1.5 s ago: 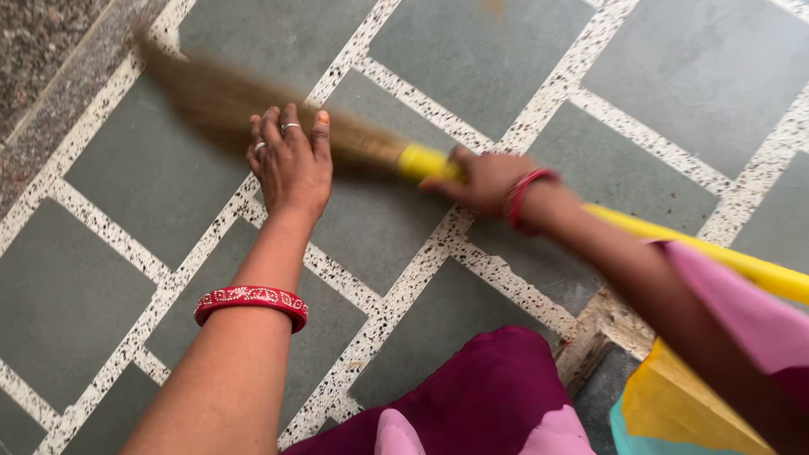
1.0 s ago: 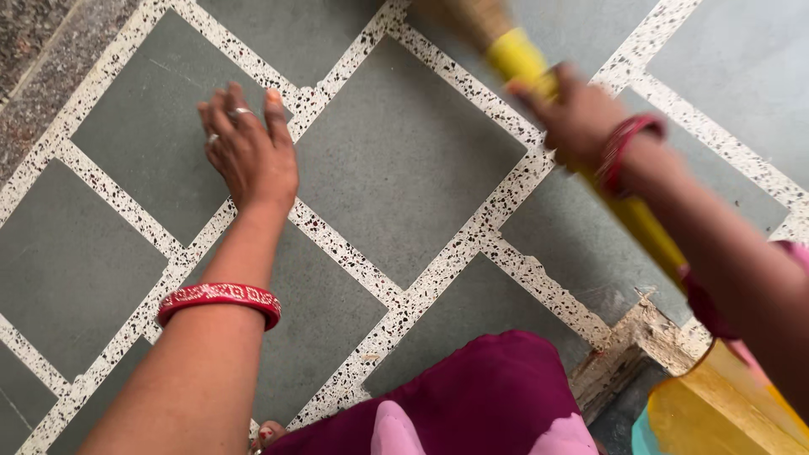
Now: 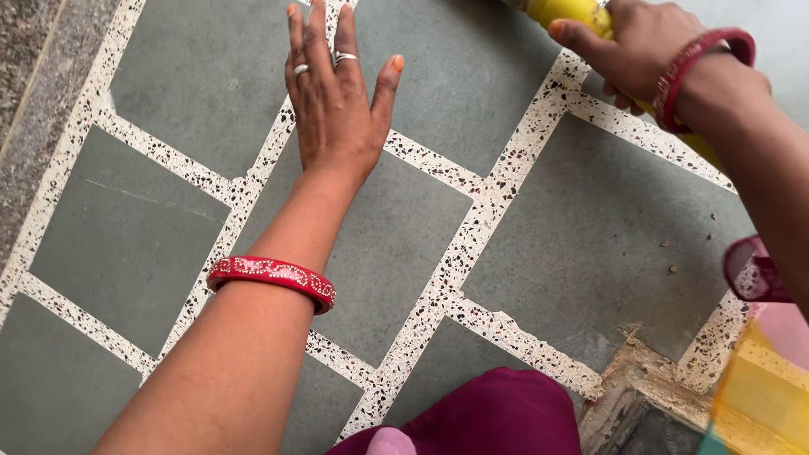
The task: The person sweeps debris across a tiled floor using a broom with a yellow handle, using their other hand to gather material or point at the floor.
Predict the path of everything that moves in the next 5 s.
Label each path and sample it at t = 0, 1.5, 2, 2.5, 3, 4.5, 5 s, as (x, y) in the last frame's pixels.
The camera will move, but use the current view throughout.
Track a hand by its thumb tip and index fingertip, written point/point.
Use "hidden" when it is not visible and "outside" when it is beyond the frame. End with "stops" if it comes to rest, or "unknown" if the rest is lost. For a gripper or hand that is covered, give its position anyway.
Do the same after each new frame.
grass broom with yellow handle: (571, 13) (452, 218) (557, 61) (460, 96) (369, 96) (452, 27) (556, 140)
left hand: (395, 60)/(342, 8) (340, 171)/(325, 122) (408, 53)/outside outside outside (314, 1)/outside outside
right hand: (557, 38)/(604, 58) (456, 243)/(488, 209) (548, 91)/(602, 73) (449, 125)/(503, 112) (354, 119)/(415, 104) (426, 41)/(487, 47) (548, 167)/(587, 166)

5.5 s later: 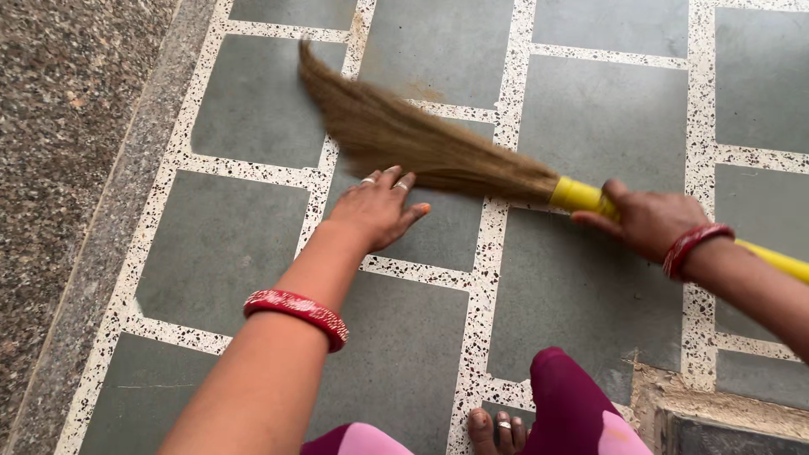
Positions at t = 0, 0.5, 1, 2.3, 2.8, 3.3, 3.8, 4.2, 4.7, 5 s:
grass broom with yellow handle: (584, 198) (528, 202) (507, 211) (454, 148) (386, 151) (424, 102) (468, 103) (502, 73) (589, 105) (579, 247)
left hand: (428, 206)/(409, 172) (415, 162)/(395, 133) (417, 189)/(404, 175) (396, 156)/(399, 117) (356, 36)/(357, 23) (331, 66)/(326, 48) (443, 55)/(403, 33) (508, 45)/(494, 52) (681, 57)/(656, 87) (579, 258)/(610, 210)
right hand: (582, 223)/(618, 211) (525, 224)/(557, 213) (505, 227)/(538, 213) (449, 164)/(484, 150) (382, 168)/(418, 154) (415, 116)/(456, 109) (457, 110)/(493, 117) (504, 87)/(518, 100) (629, 67)/(602, 112) (698, 282)/(713, 278)

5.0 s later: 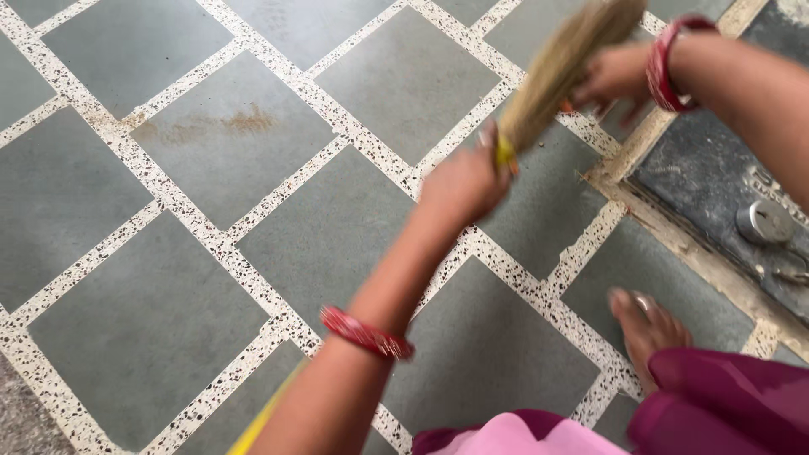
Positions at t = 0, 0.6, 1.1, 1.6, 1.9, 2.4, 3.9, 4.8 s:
grass broom with yellow handle: (502, 154) (406, 230) (474, 251) (483, 198) (562, 278) (429, 210) (281, 210) (646, 248)
left hand: (513, 159)/(489, 117) (418, 231)/(397, 205) (489, 268)/(471, 225) (507, 216)/(483, 158) (644, 314)/(632, 260) (515, 254)/(491, 200) (332, 240)/(310, 177) (736, 297)/(746, 242)
right hand: (567, 105)/(565, 97) (574, 124)/(573, 113) (633, 154)/(630, 84) (714, 171)/(748, 77) outside/(781, 290) (636, 239)/(622, 222) (552, 145)/(524, 130) outside

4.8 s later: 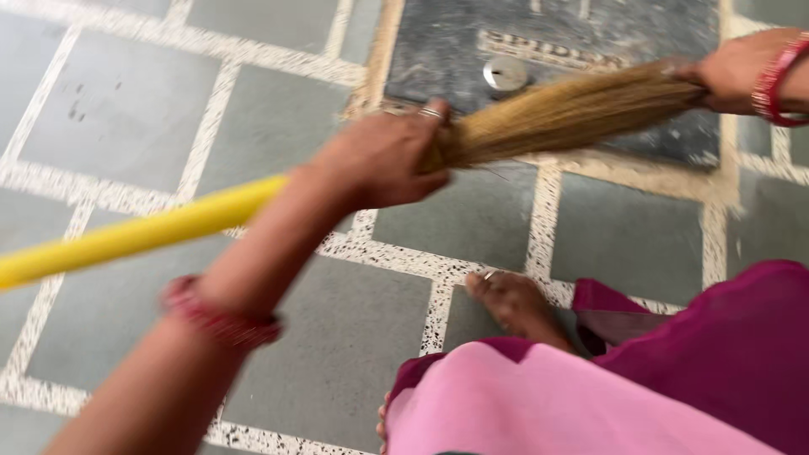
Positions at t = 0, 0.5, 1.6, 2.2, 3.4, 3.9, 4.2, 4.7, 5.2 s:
grass broom with yellow handle: (423, 149) (500, 188) (62, 265) (302, 268) (234, 311) (140, 323) (74, 364) (250, 313) (158, 301)
left hand: (447, 169)/(441, 115) (556, 205)/(560, 161) (94, 269)/(84, 224) (356, 264)/(341, 211) (303, 297)/(278, 234) (209, 303)/(170, 250) (154, 324)/(99, 273) (301, 306)/(278, 249) (188, 281)/(149, 259)
right hand: (707, 101)/(673, 72) (704, 203)/(691, 168) (297, 100)/(273, 89) (518, 166)/(494, 141) (458, 144)/(453, 144) (348, 134)/(343, 135) (303, 109)/(288, 104) (458, 130)/(448, 107) (368, 139)/(338, 103)

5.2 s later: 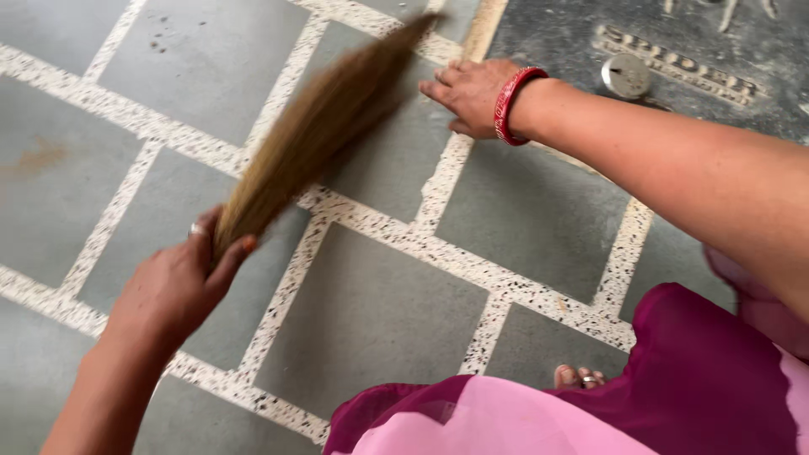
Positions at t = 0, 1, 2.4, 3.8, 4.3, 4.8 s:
grass broom with yellow handle: (217, 255) (211, 223) (354, 100) (344, 229) (212, 231) (307, 237)
left hand: (251, 242)/(214, 209) (235, 202)/(196, 190) (385, 107)/(353, 69) (374, 213)/(336, 190) (234, 199)/(188, 189) (329, 214)/(301, 200)
right hand: (453, 126)/(429, 81) (438, 126)/(439, 111) (453, 8)/outside outside (408, 27)/(433, 3) (380, 41)/(404, 0)

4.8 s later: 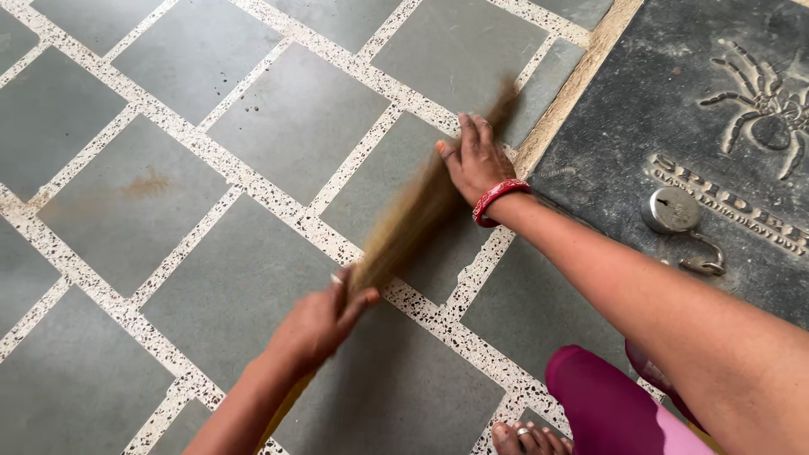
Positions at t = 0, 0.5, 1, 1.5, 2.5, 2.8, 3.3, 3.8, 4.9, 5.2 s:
grass broom with yellow handle: (341, 303) (249, 256) (169, 113) (206, 219) (384, 257) (371, 210) (301, 389) (275, 318) (219, 372) (214, 310)
left hand: (365, 288)/(343, 266) (267, 220)/(255, 229) (88, 12)/(113, 39) (70, 200)/(133, 191) (293, 407)/(270, 365) (285, 412)/(263, 369) (227, 432)/(196, 406) (212, 358)/(179, 336) outside/(103, 444) (127, 389)/(91, 355)
right hand: (441, 143)/(468, 111) (397, 165)/(415, 126) (246, 185)/(262, 179) (218, 234)/(257, 210) (392, 276)/(414, 240) (376, 233)/(412, 205) (321, 401)/(333, 345) (282, 338)/(313, 290) (231, 387)/(254, 334) (221, 328)/(253, 284)

